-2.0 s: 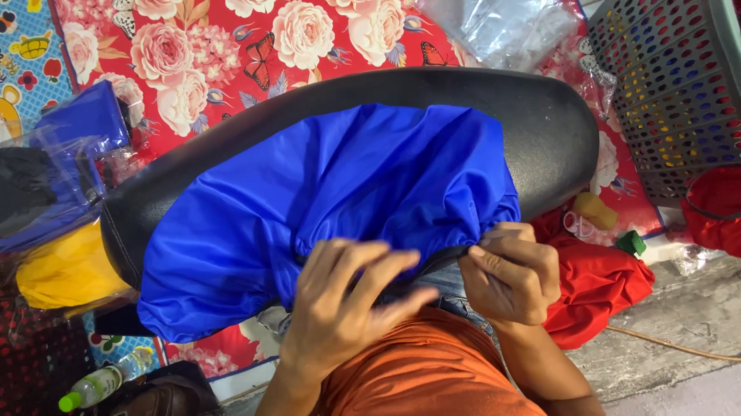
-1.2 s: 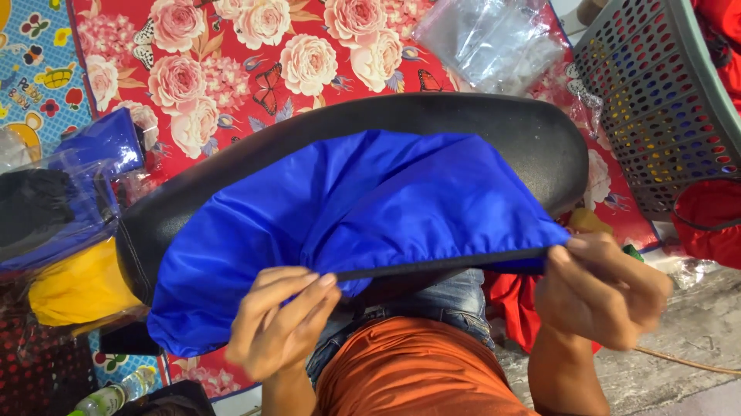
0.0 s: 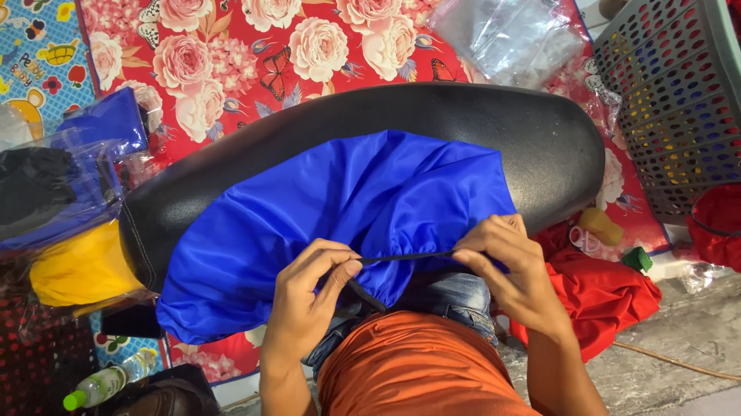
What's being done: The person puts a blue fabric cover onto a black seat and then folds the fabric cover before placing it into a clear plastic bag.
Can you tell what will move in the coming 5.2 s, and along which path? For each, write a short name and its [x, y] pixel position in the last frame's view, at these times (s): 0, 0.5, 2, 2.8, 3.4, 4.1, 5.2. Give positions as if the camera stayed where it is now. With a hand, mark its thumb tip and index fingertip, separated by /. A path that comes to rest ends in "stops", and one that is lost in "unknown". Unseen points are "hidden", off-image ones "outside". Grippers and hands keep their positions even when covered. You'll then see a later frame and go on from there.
left hand: [358, 266]/[360, 262] [342, 260]/[345, 260] [386, 235]/[388, 239] [324, 249]/[320, 254] [348, 255]/[350, 251] [371, 263]/[369, 252] [398, 254]/[400, 256]
right hand: [452, 260]/[453, 259] [480, 240]/[475, 245] [471, 236]/[476, 244] [491, 206]/[496, 219] [454, 234]/[449, 237] [449, 239]/[449, 228] [439, 253]/[459, 262]

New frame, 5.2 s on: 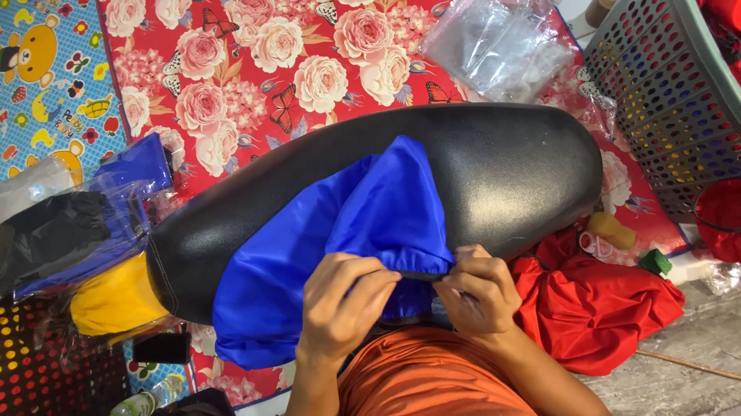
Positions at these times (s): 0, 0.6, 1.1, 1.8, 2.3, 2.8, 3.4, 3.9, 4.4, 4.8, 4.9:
blue fabric seat cover: [342, 237] [428, 232] [411, 240] [409, 248] [413, 246] [416, 247] [416, 240] [419, 235] [417, 231] [410, 232] [409, 230]
left hand: [391, 271]/[391, 272] [352, 296]/[343, 311] [320, 286]/[312, 297] [305, 288]/[298, 301] [342, 288]/[335, 273] [322, 272]/[325, 277] [364, 289]/[361, 278] [346, 286]/[339, 295] [401, 265]/[402, 267] [351, 263]/[355, 274] [345, 266]/[348, 277]
right hand: [435, 268]/[452, 276] [481, 262]/[480, 261] [426, 279]/[423, 268] [484, 239]/[484, 239] [448, 268]/[444, 249] [473, 231]/[474, 249] [440, 263]/[441, 244] [458, 258]/[463, 271] [444, 261]/[448, 268] [472, 247]/[476, 249] [479, 244]/[481, 246]

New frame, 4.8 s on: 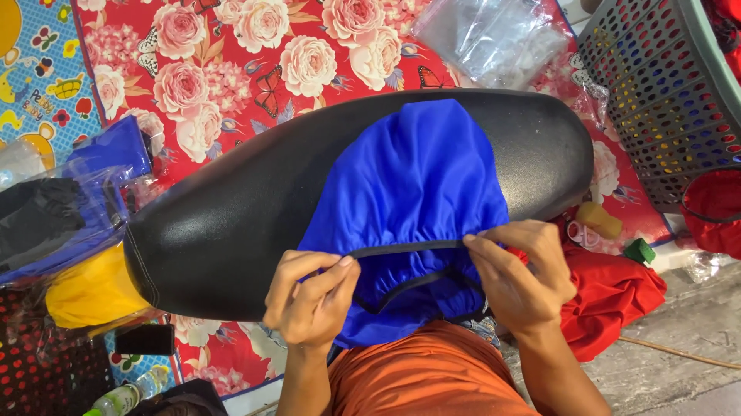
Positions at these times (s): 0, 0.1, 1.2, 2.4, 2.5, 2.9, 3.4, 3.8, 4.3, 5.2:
blue fabric seat cover: [405, 220] [404, 218] [394, 219] [387, 218] [385, 218] [386, 217] [377, 215] [381, 211] [376, 211] [415, 216]
left hand: [343, 251]/[347, 263] [337, 255]/[341, 267] [338, 264]/[335, 258] [359, 273]/[364, 265] [337, 265]/[339, 264] [347, 277]/[330, 292] [385, 236]/[388, 228] [361, 221]/[362, 216] [361, 219]/[366, 212] [351, 282]/[349, 285]
right hand: [469, 236]/[473, 238] [475, 232]/[479, 235] [461, 229]/[469, 226] [441, 250]/[442, 240] [449, 244]/[453, 246] [468, 240]/[473, 243] [437, 265]/[454, 250] [459, 270]/[462, 251] [440, 356]/[447, 344] [544, 239]/[545, 251]

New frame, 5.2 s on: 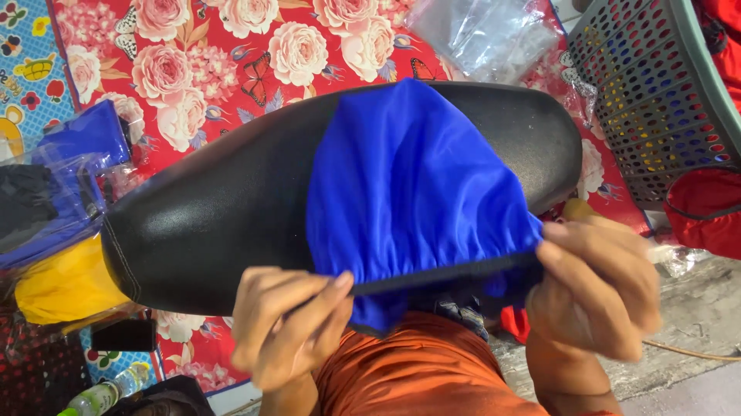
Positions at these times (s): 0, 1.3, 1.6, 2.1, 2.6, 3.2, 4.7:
blue fabric seat cover: [415, 208] [411, 207] [412, 210] [417, 213] [415, 212] [383, 214] [375, 216]
left hand: [346, 276]/[345, 279] [349, 264]/[342, 252] [340, 258]/[334, 246] [304, 245]/[311, 252] [327, 272]/[322, 262] [259, 282]/[246, 244] [342, 240]/[347, 241]
right hand: [543, 233]/[545, 245] [417, 243]/[407, 231] [426, 239]/[420, 245] [448, 196]/[468, 244] [429, 267]/[426, 245] [461, 219]/[464, 219] [437, 235]/[434, 228]

